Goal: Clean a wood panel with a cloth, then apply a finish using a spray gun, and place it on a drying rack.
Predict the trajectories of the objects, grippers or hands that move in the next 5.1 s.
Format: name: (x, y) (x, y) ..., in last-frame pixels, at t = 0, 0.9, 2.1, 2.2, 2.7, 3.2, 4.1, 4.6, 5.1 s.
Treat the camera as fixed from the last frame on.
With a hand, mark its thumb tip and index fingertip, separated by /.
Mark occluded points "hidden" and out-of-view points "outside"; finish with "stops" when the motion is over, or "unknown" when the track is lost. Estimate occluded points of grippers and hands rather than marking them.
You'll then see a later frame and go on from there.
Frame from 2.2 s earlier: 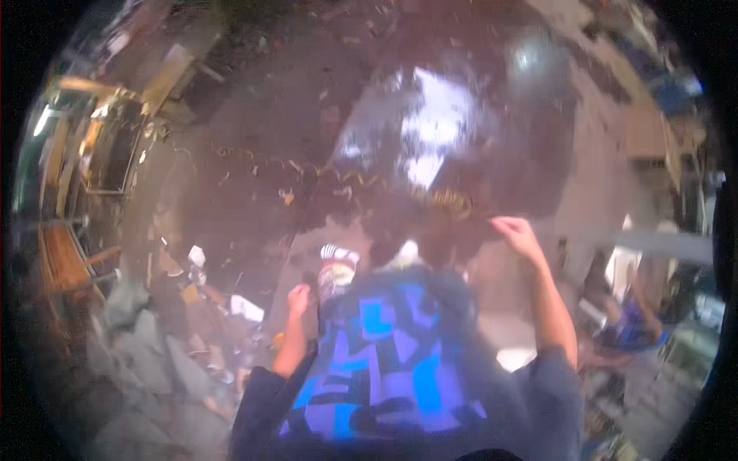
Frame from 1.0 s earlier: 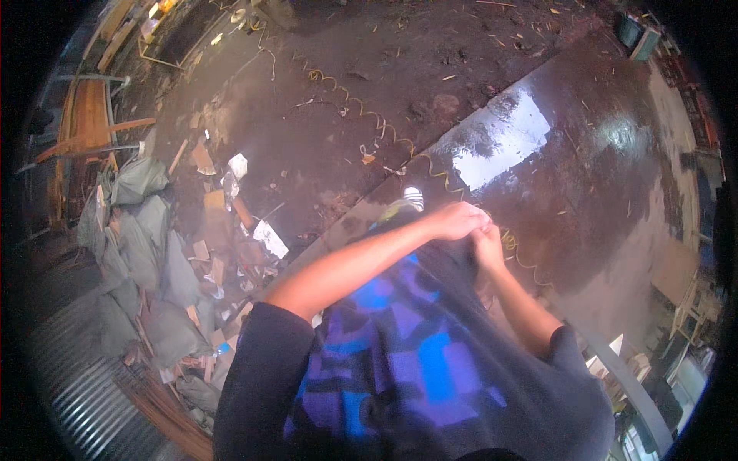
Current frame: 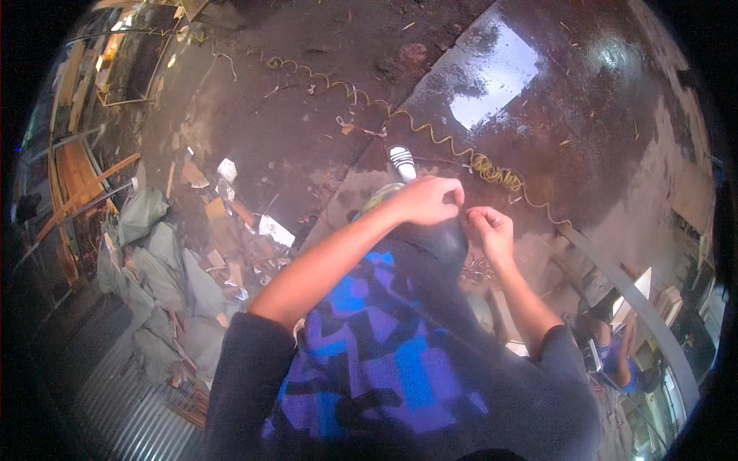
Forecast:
left hand: (455, 206)/(454, 202) (433, 212)/(431, 205) (313, 284)/(314, 280) (310, 288)/(311, 283) (227, 237)/(231, 235) (226, 223)/(230, 223) (132, 149)/(135, 150) (137, 162)/(140, 163) (102, 160)/(103, 159)
right hand: (470, 214)/(466, 216) (449, 208)/(441, 208) (352, 129)/(354, 125) (322, 147)/(324, 140) (262, 120)/(266, 116) (238, 80)/(243, 80) (142, 89)/(145, 88) (111, 119)/(114, 117) (107, 99)/(110, 99)

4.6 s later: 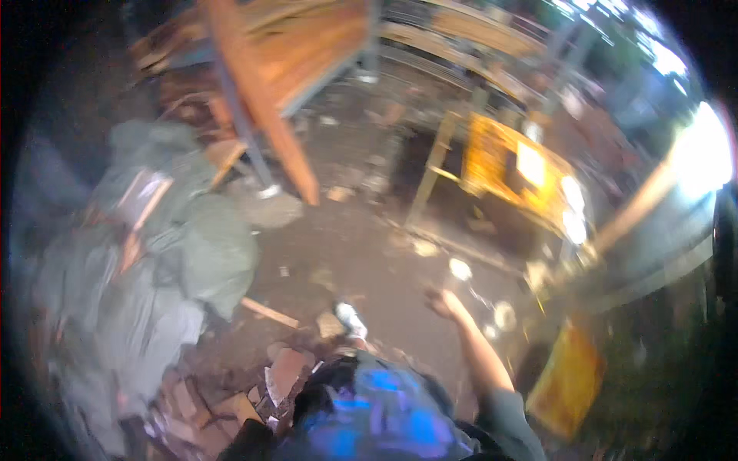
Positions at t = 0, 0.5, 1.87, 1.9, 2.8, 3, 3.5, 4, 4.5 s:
wood-framed panel: (143, 197) (143, 197) (160, 170) (156, 173) (210, 224) (262, 230) (337, 230) (319, 302) (306, 291)
white cloth: (150, 184) (150, 184) (150, 184) (150, 184) (240, 295) (316, 289) (401, 347) (434, 315) (333, 441)
left hand: (307, 367)/(306, 368) (330, 196)/(330, 197) (168, 172)/(167, 174) (167, 174)/(165, 176) (240, 193)/(241, 207) (295, 191)/(295, 211) (337, 190)/(356, 211) (340, 226)/(362, 250) (333, 222)/(351, 252)
right hand: (429, 304)/(430, 297) (471, 207)/(467, 213) (245, 140)/(248, 142) (235, 142)/(238, 143) (221, 208)/(212, 220) (278, 206)/(275, 219) (371, 317)/(373, 326) (389, 303)/(412, 329) (301, 413)/(292, 437)

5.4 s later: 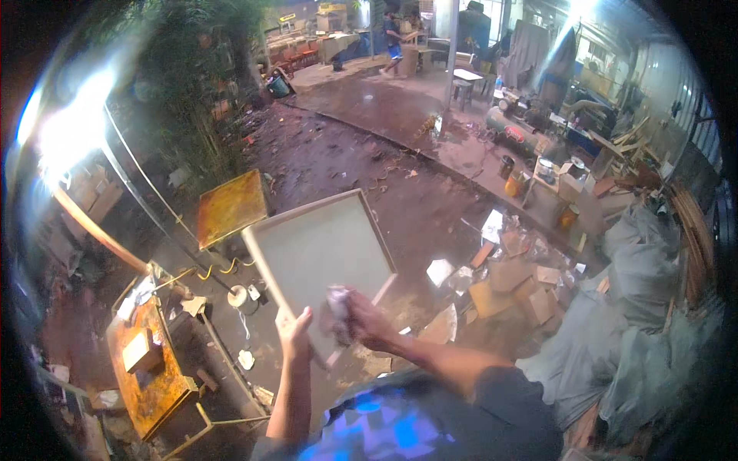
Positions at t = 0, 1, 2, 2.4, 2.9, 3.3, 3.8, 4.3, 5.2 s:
wood-framed panel: (322, 267) (304, 279) (316, 299) (295, 303) (298, 317) (333, 291) (307, 314) (349, 259) (315, 265)
white cloth: (339, 309) (386, 249) (275, 211) (260, 246) (360, 198) (290, 226) (380, 202) (264, 249) (399, 223)
left hand: (308, 308)/(302, 297) (266, 323)/(262, 302) (300, 338)/(295, 321) (273, 359)/(256, 334) (278, 381)/(270, 369) (303, 338)/(259, 317) (270, 338)/(261, 337) (282, 329)/(236, 307) (223, 334)/(235, 328)
right hand: (346, 305)/(342, 287) (394, 249)/(391, 239) (289, 220)/(283, 216) (276, 222)/(273, 224) (364, 195)/(354, 192) (316, 219)/(320, 222) (388, 191)/(381, 192) (281, 245)/(281, 242) (410, 207)/(400, 211)

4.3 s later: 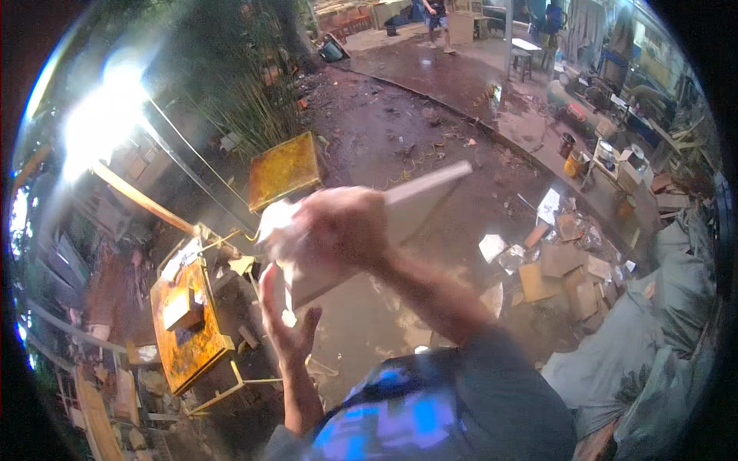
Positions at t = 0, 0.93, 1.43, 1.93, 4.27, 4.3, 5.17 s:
wood-framed panel: (381, 236) (348, 239) (357, 242) (407, 280) (479, 310) (480, 306) (464, 289)
white cloth: (279, 228) (443, 197) (467, 233) (474, 187) (479, 327) (455, 330) (509, 410)
left hand: (307, 306)/(263, 281) (248, 308)/(262, 301) (250, 318)/(250, 309) (274, 300)/(297, 284) (407, 263)/(424, 266) (411, 262)/(428, 265) (423, 280)/(424, 276)
right hand: (302, 222)/(304, 218) (454, 180)/(444, 183) (461, 219)/(441, 218) (501, 188)/(482, 184) (501, 338)/(501, 325) (473, 343)/(472, 330) (522, 414)/(526, 406)

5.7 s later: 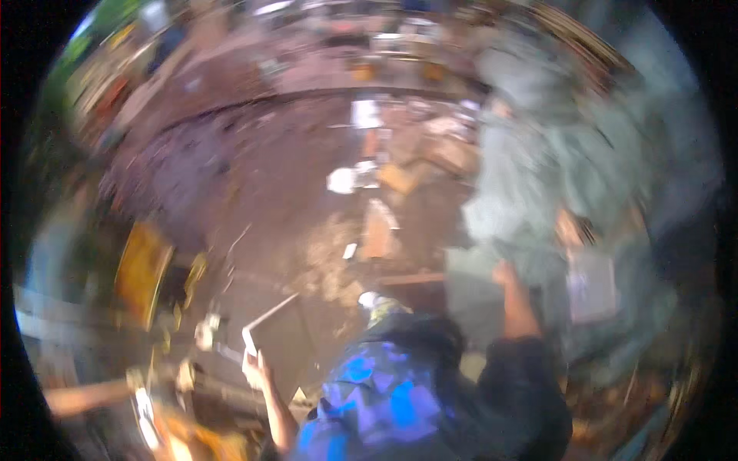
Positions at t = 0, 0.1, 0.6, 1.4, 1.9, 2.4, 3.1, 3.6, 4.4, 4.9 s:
wood-framed panel: (283, 340) (284, 330) (212, 316) (181, 377) (187, 418) (190, 440) (193, 443) (183, 444) stops
spray gun with white cup and yellow hose: (146, 421) (146, 421) (146, 421) (146, 421) (146, 421) (146, 421) (146, 421) (146, 421) (155, 407) (154, 406)
left hand: (262, 347)/(255, 343) (254, 345)/(249, 342) (210, 420)/(207, 437) (228, 444)/(231, 443) (216, 460)/(216, 453) outside outside outside outside/(236, 457) (235, 460)/(241, 453)
right hand: (497, 271)/(503, 263) (444, 271)/(447, 255) (216, 284)/(217, 281) (156, 337)/(157, 335) (147, 381)/(152, 384) (152, 417)/(161, 418) (154, 413)/(163, 414) (159, 397)/(160, 396) (156, 392)/(152, 388) (158, 389)/(154, 385)

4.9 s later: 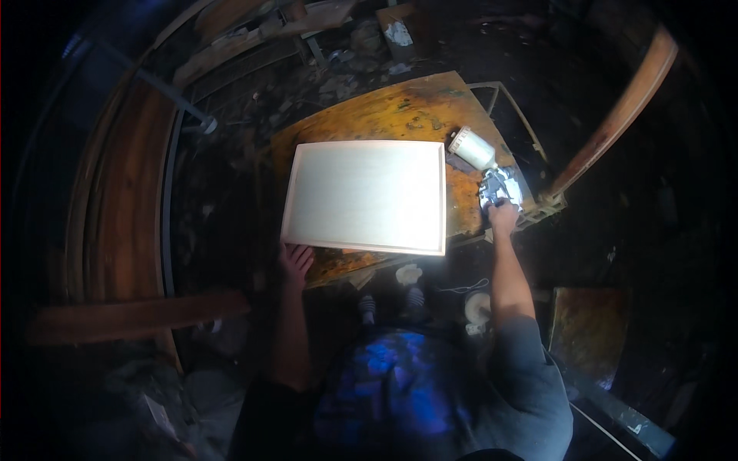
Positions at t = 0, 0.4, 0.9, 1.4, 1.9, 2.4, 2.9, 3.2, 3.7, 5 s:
spray gun with white cup and yellow hose: (484, 161) (493, 163) (585, 162) (597, 184) (559, 129) (507, 108) (518, 164) (529, 220) (538, 281) (468, 334)
left hand: (280, 243)/(296, 241) (271, 296)/(283, 285) (334, 340)/(335, 342) (308, 361)/(310, 361) (320, 391)/(321, 391) (340, 381)/(342, 379) (327, 382)/(329, 380) (327, 372)/(328, 369) (325, 371)/(326, 369) (270, 342)/(270, 344)
right hand: (490, 205)/(502, 201) (499, 198)/(506, 198) (536, 193)/(542, 191) (538, 219)/(537, 217) (533, 184)/(535, 185) (503, 160)/(507, 159) (500, 215)/(500, 213) (500, 264)/(501, 256) (502, 311)/(501, 306) (432, 336)/(437, 330)

